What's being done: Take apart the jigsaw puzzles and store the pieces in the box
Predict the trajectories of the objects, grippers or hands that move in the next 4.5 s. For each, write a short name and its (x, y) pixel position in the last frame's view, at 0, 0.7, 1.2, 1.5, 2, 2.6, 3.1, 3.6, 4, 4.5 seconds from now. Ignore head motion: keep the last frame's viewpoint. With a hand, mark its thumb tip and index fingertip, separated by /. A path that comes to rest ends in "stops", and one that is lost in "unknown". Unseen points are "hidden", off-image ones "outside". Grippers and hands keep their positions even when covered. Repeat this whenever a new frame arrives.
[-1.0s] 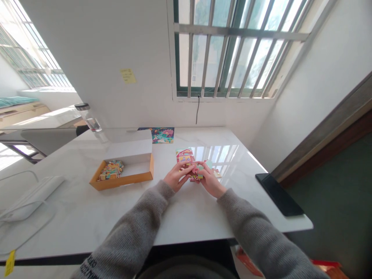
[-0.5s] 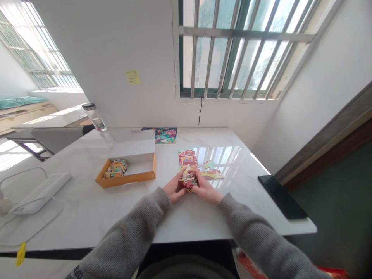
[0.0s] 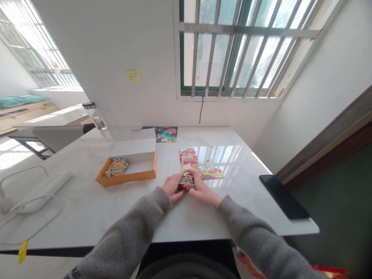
stack of jigsaw pieces: (187, 181) (184, 179) (181, 178) (182, 178) (183, 178) (182, 179) (183, 179) (184, 179) (183, 179) (178, 175)
yellow-green jigsaw piece: (208, 174) hidden hidden hidden (207, 175) (191, 179) hidden hidden hidden hidden
green and brown jigsaw piece: (219, 174) (219, 174) (219, 174) (219, 174) (219, 174) (219, 174) (216, 177) (202, 181) (190, 184) hidden
left hand: (183, 191)/(186, 171) (183, 187)/(184, 169) (182, 189)/(180, 166) (183, 186)/(182, 167) (182, 186)/(183, 167) (182, 190)/(183, 167) (183, 187)/(183, 167) (185, 187)/(183, 167) (186, 189)/(184, 168) (176, 182)/(177, 165)
right hand: (190, 190)/(186, 172) (200, 180)/(201, 174) (196, 180)/(200, 178) (194, 180)/(191, 179) (207, 180)/(208, 175) (193, 183)/(195, 182) (216, 173)/(216, 167) (207, 181)/(206, 177) (193, 186)/(193, 184) (192, 151)/(188, 153)

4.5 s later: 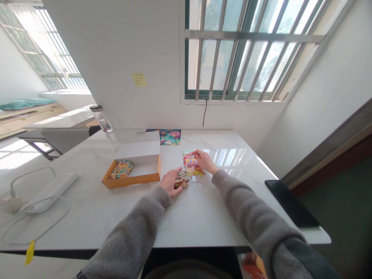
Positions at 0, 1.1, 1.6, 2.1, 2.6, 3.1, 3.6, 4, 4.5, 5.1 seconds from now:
red and green jigsaw section: (191, 155) (190, 154) (200, 143) (195, 160) (190, 181) (187, 182) hidden hidden hidden hidden
teal jigsaw piece: hidden hidden (197, 154) (197, 154) (197, 154) (197, 154) (196, 155) (202, 157) (192, 186) (187, 182)
left hand: (180, 185)/(181, 168) (181, 187)/(183, 169) (181, 187)/(183, 169) (183, 188)/(182, 167) (184, 188)/(182, 167) (183, 187)/(182, 167) (184, 187)/(182, 167) (184, 187)/(182, 168) (185, 192)/(182, 167) (186, 187)/(183, 167)
right hand: (197, 154)/(192, 156) (192, 151)/(190, 151) (200, 143)/(200, 145) unknown

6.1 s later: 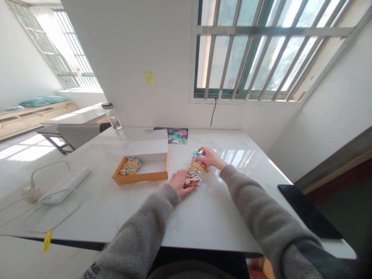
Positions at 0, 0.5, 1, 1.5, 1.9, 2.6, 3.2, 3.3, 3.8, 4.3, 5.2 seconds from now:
teal and red jigsaw piece: (198, 154) (214, 159) (201, 178) (198, 183) hidden hidden hidden hidden hidden hidden hidden
red patterned jigsaw piece: hidden hidden (205, 161) (205, 161) (205, 160) (206, 171) (197, 181) hidden hidden hidden hidden
red and pink jigsaw piece: hidden hidden (198, 159) (198, 159) (198, 159) (198, 159) (198, 159) (198, 159) (197, 158) (204, 182) hidden
right hand: (198, 158)/(199, 152) (215, 158)/(213, 157) (202, 180)/(201, 182) (199, 184)/(196, 177) (204, 163)/(206, 156) (208, 171)/(202, 168) (202, 173)/(198, 172) (204, 166)/(200, 166) (199, 159)/(202, 159) (207, 179)/(210, 180) (220, 168)/(219, 165)

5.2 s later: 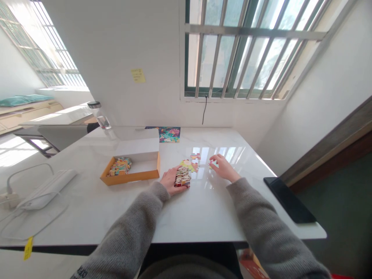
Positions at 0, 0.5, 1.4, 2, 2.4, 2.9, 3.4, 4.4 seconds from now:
pale green jigsaw piece: (214, 165) (214, 167) (191, 181) hidden hidden hidden hidden hidden
orange and yellow jigsaw piece: (195, 167) (195, 167) (195, 167) (198, 167) (201, 168) (194, 171) (187, 185) hidden
right hand: (210, 164)/(209, 162) (212, 167)/(213, 165) (191, 186)/(195, 183) (196, 173)/(201, 167) (204, 163)/(203, 161) (197, 173)/(196, 162) (193, 183)/(195, 184) (190, 167)/(194, 163)

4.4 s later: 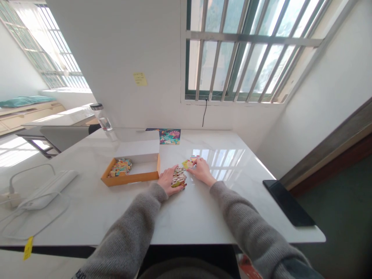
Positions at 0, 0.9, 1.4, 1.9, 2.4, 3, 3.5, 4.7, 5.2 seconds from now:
yellow jigsaw piece: (187, 164) (186, 161) (184, 184) hidden hidden hidden hidden hidden hidden
pink and white jigsaw piece: (195, 158) (195, 158) (195, 158) (197, 159) (199, 165) (190, 187) (189, 188) (190, 188) (185, 189)
left hand: (182, 187)/(178, 166) (182, 187)/(178, 166) (182, 193)/(177, 165) (186, 191)/(182, 166) (187, 191)/(183, 167) (185, 197)/(182, 165) (185, 195)/(182, 166) stops
right hand: (190, 169)/(193, 165) (189, 164)/(191, 166) (190, 184)/(193, 184) (200, 159)/(198, 156) (200, 166)/(201, 167) (191, 190)/(192, 190) (195, 189)/(196, 188) (195, 186)/(196, 189) (192, 193)/(194, 191)

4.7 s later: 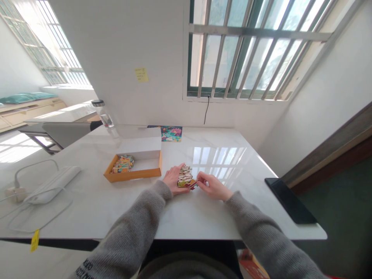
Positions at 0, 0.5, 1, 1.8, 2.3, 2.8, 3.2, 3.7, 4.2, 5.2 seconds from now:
orange cardboard puzzle box: (135, 164) (135, 164) (135, 164) (135, 164) (137, 165) (171, 168) (187, 172) stops
stack of jigsaw pieces: (185, 177) (185, 176) (186, 177) (189, 176) (189, 163) (182, 155) (185, 169) (186, 170) stops
left hand: (188, 190)/(184, 163) (188, 190)/(185, 163) (191, 191)/(188, 164) (185, 189)/(178, 161) (111, 165)/(113, 160) (144, 167)/(148, 161) (161, 172)/(161, 163) (163, 172)/(161, 162) (163, 172)/(161, 162) (165, 172)/(164, 163)
right hand: (197, 183)/(198, 185) (193, 189)/(196, 187) (188, 170)/(185, 161) (189, 186)/(188, 163) (188, 169)/(192, 151) (181, 163)/(184, 141) (187, 179)/(182, 158) (191, 173)/(188, 159) (200, 176)/(201, 178) (192, 171)/(189, 164)

